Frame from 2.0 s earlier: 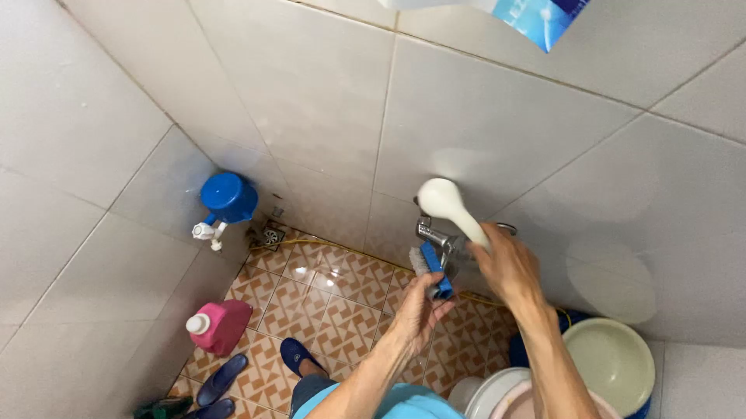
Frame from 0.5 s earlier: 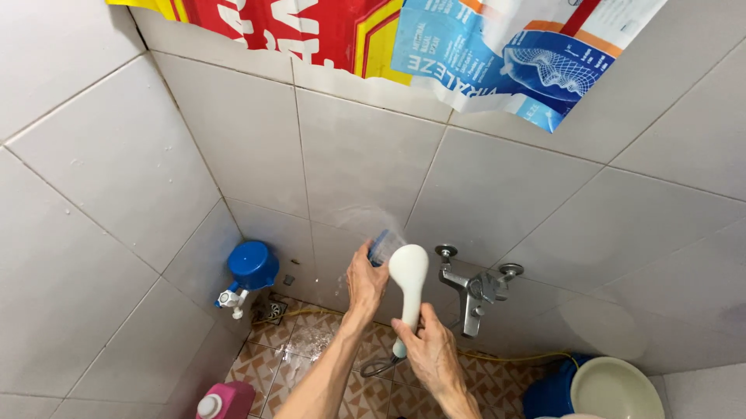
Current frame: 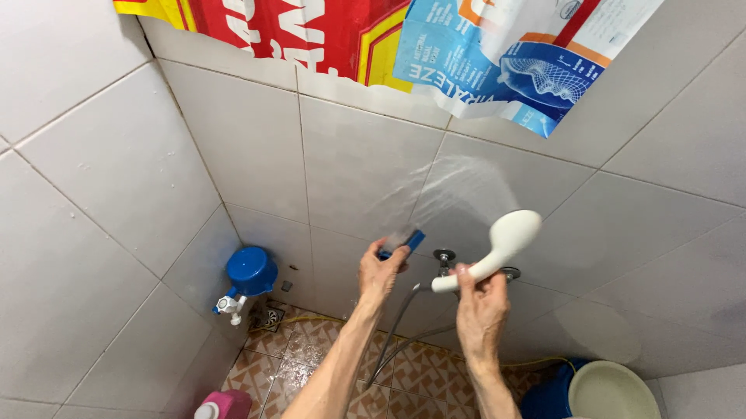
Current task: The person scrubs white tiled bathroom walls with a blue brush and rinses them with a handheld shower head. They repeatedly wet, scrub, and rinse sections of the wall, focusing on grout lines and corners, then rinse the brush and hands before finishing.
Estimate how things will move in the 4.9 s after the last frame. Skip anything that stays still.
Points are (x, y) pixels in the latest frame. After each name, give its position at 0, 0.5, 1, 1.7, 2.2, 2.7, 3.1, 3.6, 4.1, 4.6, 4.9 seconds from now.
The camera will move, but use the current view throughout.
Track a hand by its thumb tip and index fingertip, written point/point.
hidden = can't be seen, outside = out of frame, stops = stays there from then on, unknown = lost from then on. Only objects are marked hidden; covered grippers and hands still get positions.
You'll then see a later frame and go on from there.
white handheld shower head: (501, 247) (425, 209) (239, 164) (322, 252) (530, 316) (343, 279) (231, 245) (131, 91) outside outside outside
blue scrub brush: (403, 244) (349, 242) (214, 255) (297, 212) (380, 268) (285, 270) (195, 247) (118, 157) (13, 64) outside outside
left hand: (407, 247)/(391, 238) (349, 249)/(336, 242) (222, 265)/(207, 260) (299, 222)/(282, 203) (383, 278)/(371, 272) (291, 277)/(276, 276) (213, 249)/(188, 235) (137, 165)/(96, 146) (43, 77)/outside outside outside
right hand: (461, 270)/(469, 266) (386, 233)/(401, 229) (208, 207)/(231, 202) (306, 293)/(324, 284) (489, 323)/(500, 328) (325, 319)/(340, 308) (221, 295)/(237, 282) (122, 171)/(153, 159) outside outside outside

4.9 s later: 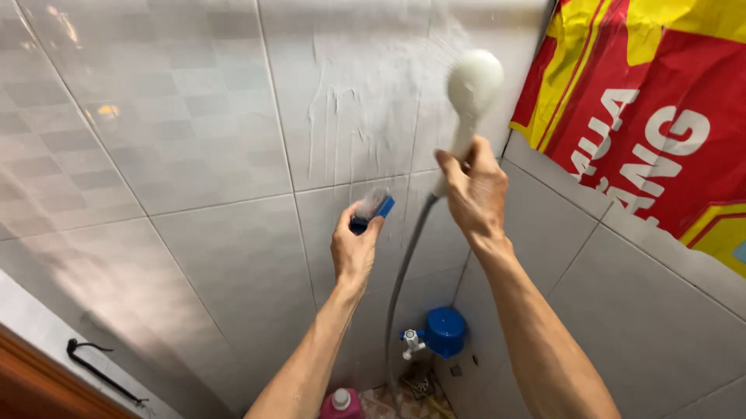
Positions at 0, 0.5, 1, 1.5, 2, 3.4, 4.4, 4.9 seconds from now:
white handheld shower head: (471, 102) (455, 274) (503, 163) (406, 212) (356, 313) (278, 340) (157, 290) (118, 356)
blue scrub brush: (373, 208) (402, 287) (402, 227) (355, 251) (337, 327) (263, 363) (127, 322) (109, 398)
left hand: (382, 218)/(361, 203) (409, 297)/(392, 282) (413, 241)/(392, 218) (363, 262)/(346, 242) (340, 333)/(326, 318) (260, 371)/(255, 357) (122, 329)/(114, 316) (100, 405)/(96, 401)
right hand: (441, 152)/(459, 147) (446, 311)/(455, 306) (456, 207)/(474, 199) (374, 256)/(392, 247) (342, 352)/(353, 354) (266, 383)/(277, 380) (145, 339)/(159, 323) (118, 406)/(137, 404)

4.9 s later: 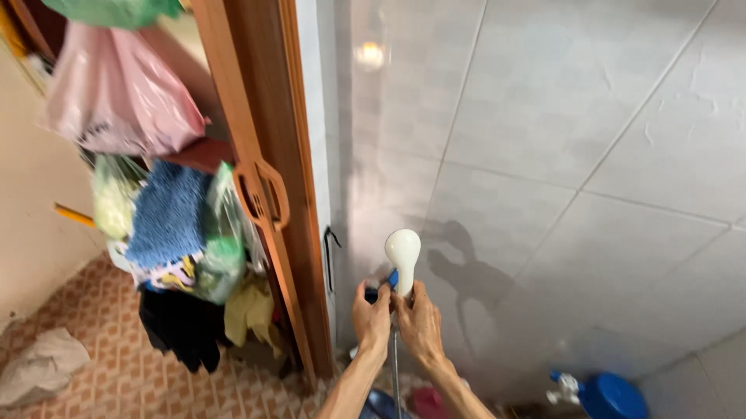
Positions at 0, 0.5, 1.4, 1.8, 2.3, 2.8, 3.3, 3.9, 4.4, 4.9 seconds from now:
white handheld shower head: (403, 256) (437, 78) (672, 306) outside outside outside outside outside outside outside
blue scrub brush: (384, 283) (392, 117) (646, 265) outside outside outside outside outside outside outside
left hand: (384, 285)/(370, 279) (403, 124)/(375, 108) (665, 274)/(638, 245) outside outside outside outside outside outside outside
right hand: (395, 293)/(402, 299) (407, 141)/(424, 130) (646, 341)/(663, 341) outside outside outside outside outside outside outside

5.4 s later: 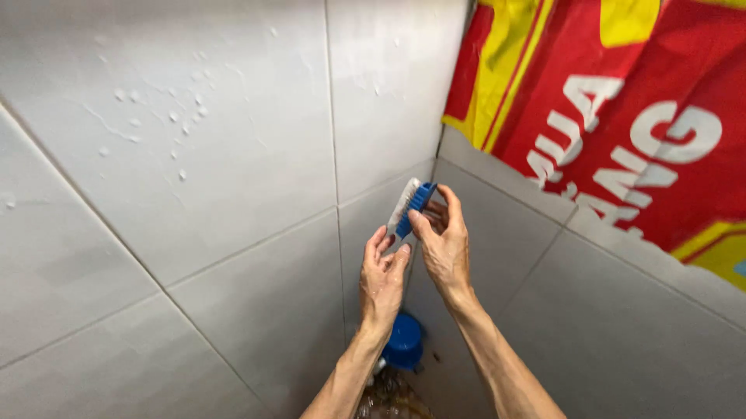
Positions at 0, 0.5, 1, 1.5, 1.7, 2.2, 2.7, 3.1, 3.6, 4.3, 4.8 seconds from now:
blue scrub brush: (411, 207) (440, 54) outside outside outside outside outside outside outside hidden hidden
left hand: (407, 249)/(383, 229) (427, 155)/(417, 108) (409, 117)/(394, 71) (306, 130)/(277, 66) (284, 131)/(253, 82) (376, 145)/(355, 104) (303, 115)/(277, 70) (209, 87)/(176, 30) unknown
right hand: (411, 212)/(440, 184) (428, 66)/(458, 18) outside outside outside outside outside outside outside unknown

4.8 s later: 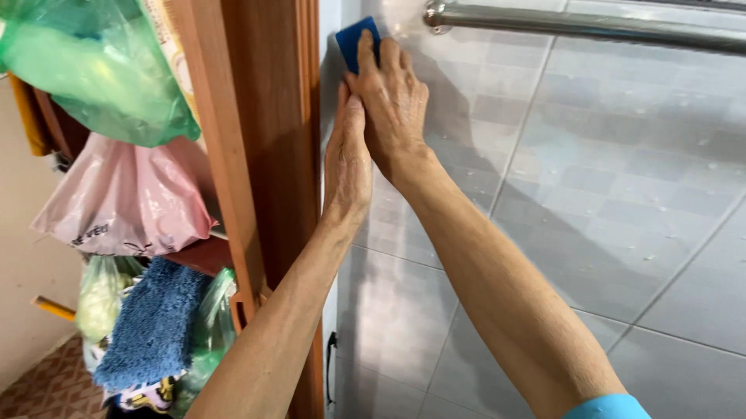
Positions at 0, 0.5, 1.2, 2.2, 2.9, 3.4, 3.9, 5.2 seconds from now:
blue scrub brush: (358, 45) (350, 156) (355, 113) outside outside outside outside outside
left hand: (353, 99)/(347, 79) (379, 194)/(352, 173) (383, 166)/(354, 132) outside outside outside outside outside
right hand: (348, 75)/(368, 29) (347, 181)/(355, 147) (355, 139)/(350, 103) outside outside outside outside outside

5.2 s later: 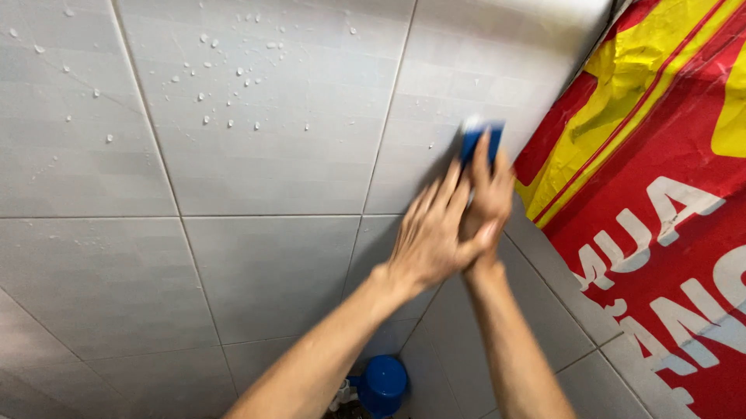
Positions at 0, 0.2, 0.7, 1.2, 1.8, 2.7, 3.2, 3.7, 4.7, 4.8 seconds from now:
blue scrub brush: (480, 142) (441, 213) (524, 7) (425, 203) (478, 13) (382, 217) outside (362, 223) (319, 183) (313, 203)
left hand: (495, 230)/(472, 171) (457, 284)/(438, 233) (552, 119)/(516, 43) (439, 279)/(420, 225) (499, 124)/(471, 45) (403, 292)/(380, 236) (485, 77)/outside (386, 298)/(364, 246) (349, 267)/(321, 210) (342, 281)/(316, 229)
right hand: (468, 171)/(484, 135) (428, 241)/(443, 211) (502, 40)/outside (409, 231)/(427, 200) (459, 57)/outside (373, 245)/(382, 216) outside (359, 249)/(360, 222) (321, 207)/(319, 180) (316, 226)/(312, 200)

